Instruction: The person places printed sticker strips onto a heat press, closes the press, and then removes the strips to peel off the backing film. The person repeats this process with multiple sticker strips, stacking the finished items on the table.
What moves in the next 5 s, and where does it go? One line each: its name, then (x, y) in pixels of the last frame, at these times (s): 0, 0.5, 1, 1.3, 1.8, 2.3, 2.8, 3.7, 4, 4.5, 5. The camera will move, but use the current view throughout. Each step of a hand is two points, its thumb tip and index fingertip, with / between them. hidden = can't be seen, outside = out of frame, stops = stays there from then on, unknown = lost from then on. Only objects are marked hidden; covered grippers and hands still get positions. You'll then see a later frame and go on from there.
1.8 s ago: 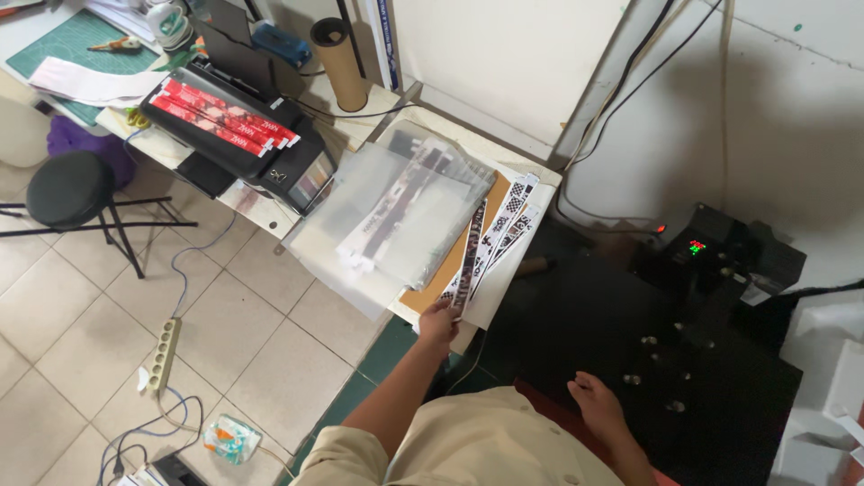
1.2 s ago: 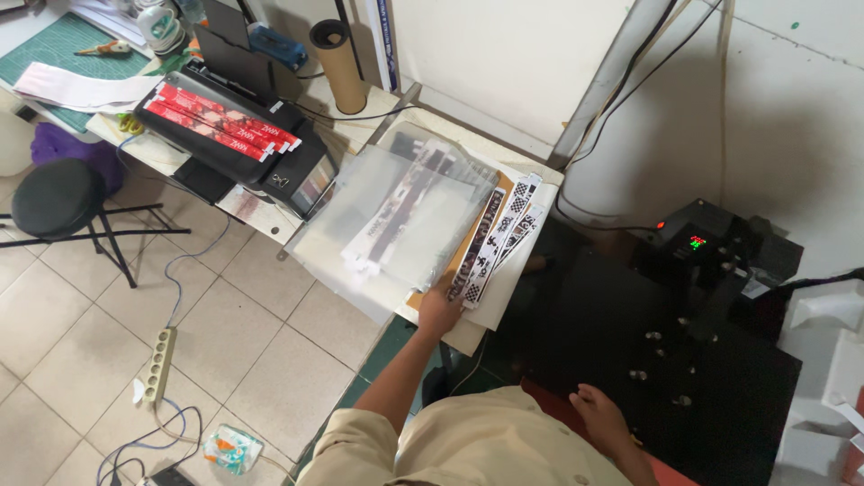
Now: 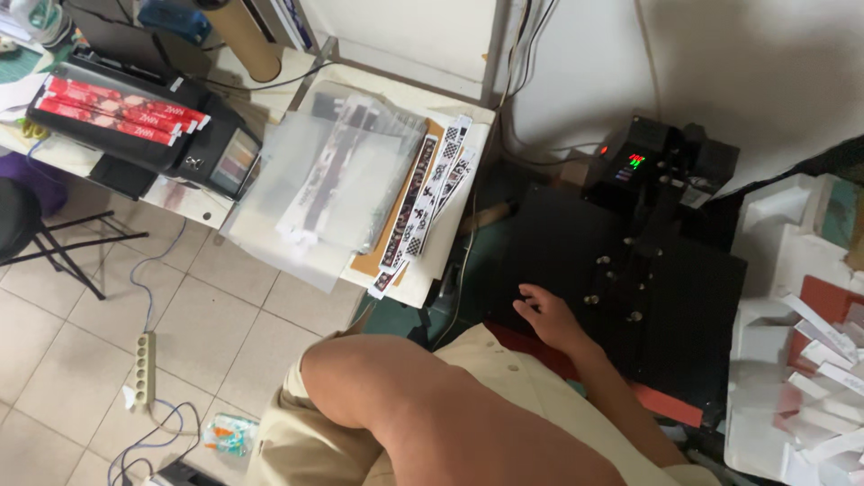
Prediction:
translucent paper sheets: (320, 189) (320, 189) (320, 189) (317, 193) (329, 214) (323, 220) (335, 218) (499, 299) (600, 364) (718, 418) outside
left hand: outside (427, 348)/(411, 347) (370, 315)/(373, 313) (305, 253)/(303, 259) (312, 268)/(318, 272) (305, 264)/(312, 271) (323, 271)/(325, 274) (425, 315)/(428, 312) (502, 341)/(502, 342) (613, 350)/(614, 345) outside
right hand: (516, 304)/(522, 286) (520, 307)/(522, 293) (419, 289)/(419, 277) (355, 260)/(367, 255) (400, 244)/(402, 245) (382, 260)/(385, 256) (383, 256)/(386, 250) (549, 351)/(546, 336) (633, 439)/(630, 423) outside/(748, 475) outside

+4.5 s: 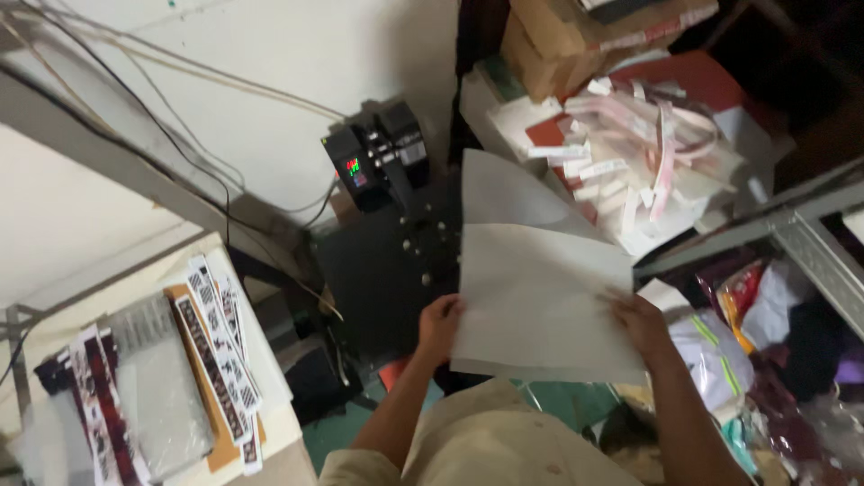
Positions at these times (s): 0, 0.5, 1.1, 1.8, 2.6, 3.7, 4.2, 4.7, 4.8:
translucent paper sheets: (544, 281) (708, 143) (687, 140) (658, 154) hidden hidden hidden hidden hidden
bunch of white printed strips: (99, 409) (99, 409) (99, 409) (99, 409) (99, 409) (112, 419) (130, 416) (126, 418) (111, 424)
left hand: (462, 303)/(461, 298) (581, 137)/(581, 129) (595, 155)/(589, 153) (454, 352)/(452, 356) outside (146, 465)/(142, 468) (145, 469)/(147, 467) (145, 463)/(158, 456) (130, 462)/(150, 454)
right hand: (611, 301)/(604, 287) (770, 186)/(768, 176) (691, 173)/(688, 172) (612, 179)/(641, 160) (335, 440)/(325, 433) (144, 467)/(162, 436) (172, 422)/(188, 410) (173, 437)/(185, 412) (137, 444)/(147, 413)

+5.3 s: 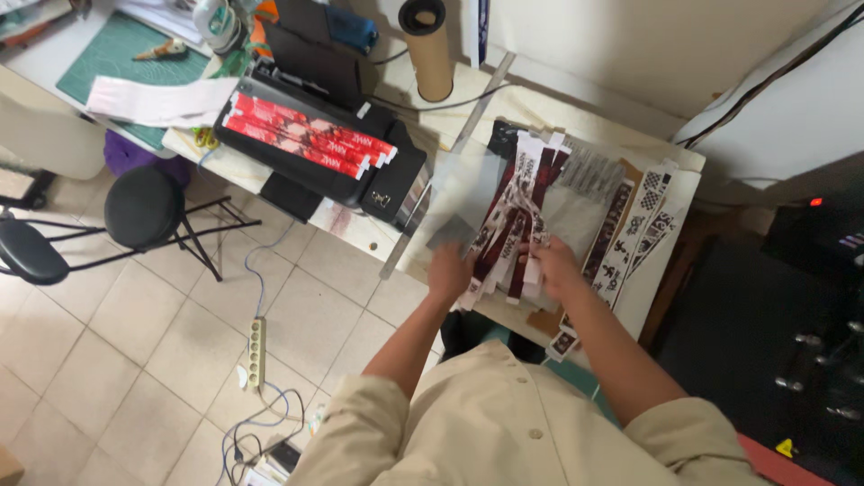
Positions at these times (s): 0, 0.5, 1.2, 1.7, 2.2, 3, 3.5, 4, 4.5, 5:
bunch of white printed strips: (510, 219) (517, 217) (530, 220) (521, 221) (562, 124) (538, 222) (540, 216) (545, 218) (543, 219) (544, 203)
left hand: (477, 249)/(464, 241) (510, 265)/(509, 267) (502, 239)/(503, 241) (521, 277)/(520, 278) (569, 55)/(570, 44) (497, 272)/(481, 262) (500, 269)/(486, 261) (494, 269)/(482, 267) (494, 250)/(487, 246) (549, 143)/(551, 118)
right hand: (528, 239)/(524, 231) (512, 238)/(491, 257) (532, 256)/(526, 247) (514, 231)/(505, 223) (556, 98)/(550, 92) (527, 250)/(521, 242) (530, 248)/(524, 238) (543, 248)/(538, 240) (535, 246)/(527, 238) (529, 245)/(518, 240)

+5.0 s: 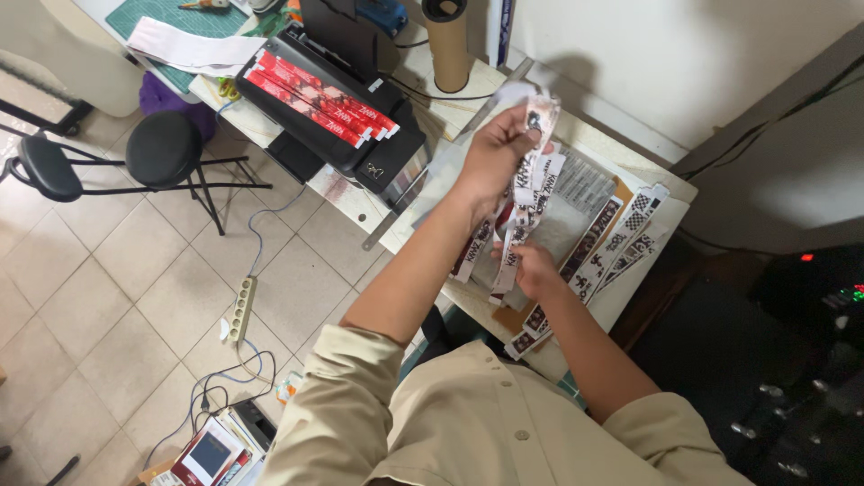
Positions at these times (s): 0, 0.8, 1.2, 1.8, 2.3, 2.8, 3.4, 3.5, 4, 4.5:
bunch of white printed strips: (525, 200) (525, 223) (530, 223) (527, 224) (534, 218) (532, 228) (533, 220) (531, 227) (552, 232) (519, 248)
left hand: (535, 139)/(541, 115) (481, 250)/(465, 246) (474, 222)/(474, 226) (468, 183)/(481, 179) (521, 123)/(517, 90) (471, 240)/(464, 237) (528, 252)/(531, 249) (518, 269)/(514, 260) (531, 228)/(547, 249) (485, 198)/(496, 211)
right hand: (508, 242)/(499, 235) (514, 244)/(507, 241) (519, 247)/(511, 241) (513, 251)/(508, 244) (520, 255)/(515, 247) (516, 259)/(509, 252) (517, 247)/(503, 246) (522, 247)/(503, 249) (553, 225)/(543, 225) (525, 277)/(523, 269)

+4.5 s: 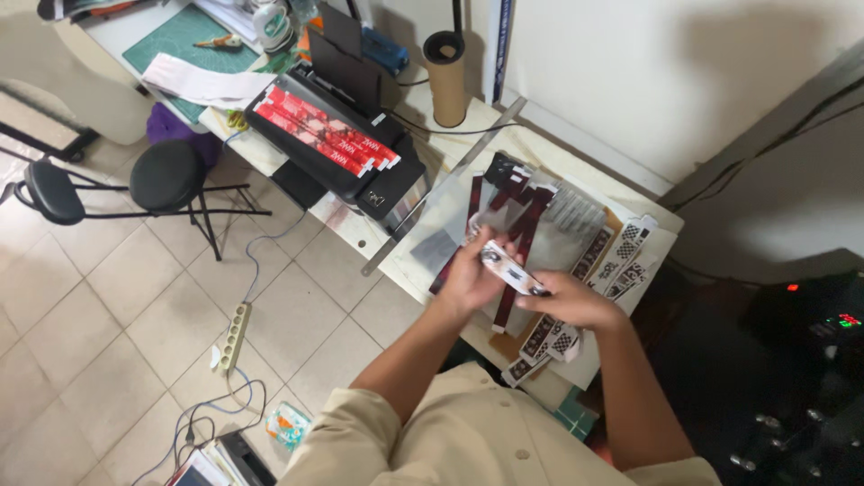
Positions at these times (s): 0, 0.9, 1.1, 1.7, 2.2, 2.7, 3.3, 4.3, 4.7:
bunch of white printed strips: (516, 274) (325, 133) (338, 130) stops
single dark red strip: hidden hidden hidden hidden hidden (306, 133) (325, 136) (503, 248) (493, 228)
left hand: (483, 226)/(493, 238) (287, 104)/(288, 103) (291, 97)/(276, 100) (302, 129)/(307, 119) (304, 128)/(314, 119) (296, 129)/(303, 127) (274, 110)/(278, 108) (500, 286)/(490, 302) (478, 267)/(483, 266)
right hand: (521, 303)/(520, 295) (377, 160)/(382, 165) (383, 165)/(399, 155) (389, 163)/(397, 157) (391, 165)/(397, 159) (316, 153)/(327, 120) (382, 165)/(389, 177) (496, 297)/(494, 297) (516, 286)/(523, 277)

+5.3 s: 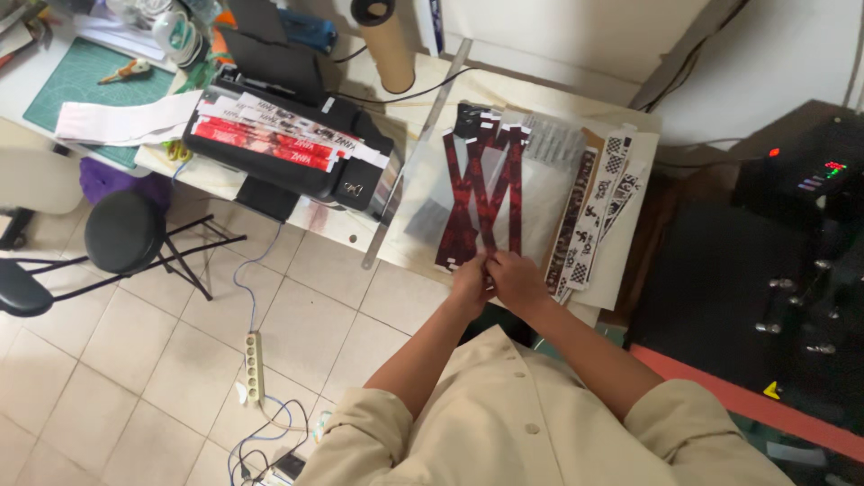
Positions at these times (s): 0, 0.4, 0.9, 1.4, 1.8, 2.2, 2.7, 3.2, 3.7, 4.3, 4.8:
bunch of dark red strips: (481, 200) (479, 198) (480, 198) (493, 203) (492, 199) (488, 192) (484, 195) (494, 197) (499, 198) (498, 188) (502, 180)
left hand: (484, 251)/(493, 256) (469, 248)/(474, 249) (486, 252)/(491, 255) (515, 259)/(518, 256) (472, 252)/(433, 246) (466, 254)/(457, 254) (455, 211)/(462, 210) (508, 235)/(501, 237) (474, 254)/(456, 251) (456, 160)/(463, 158) (498, 188)/(501, 186)
right hand: (490, 279)/(488, 269) (507, 270)/(515, 248) (496, 250)/(507, 241) (512, 238)/(498, 245) (502, 237)/(499, 241) (494, 232)/(481, 241) (479, 224)/(478, 228) (496, 206)/(482, 225) (508, 231)/(503, 237) (517, 185)/(502, 202) (520, 186)/(500, 214)

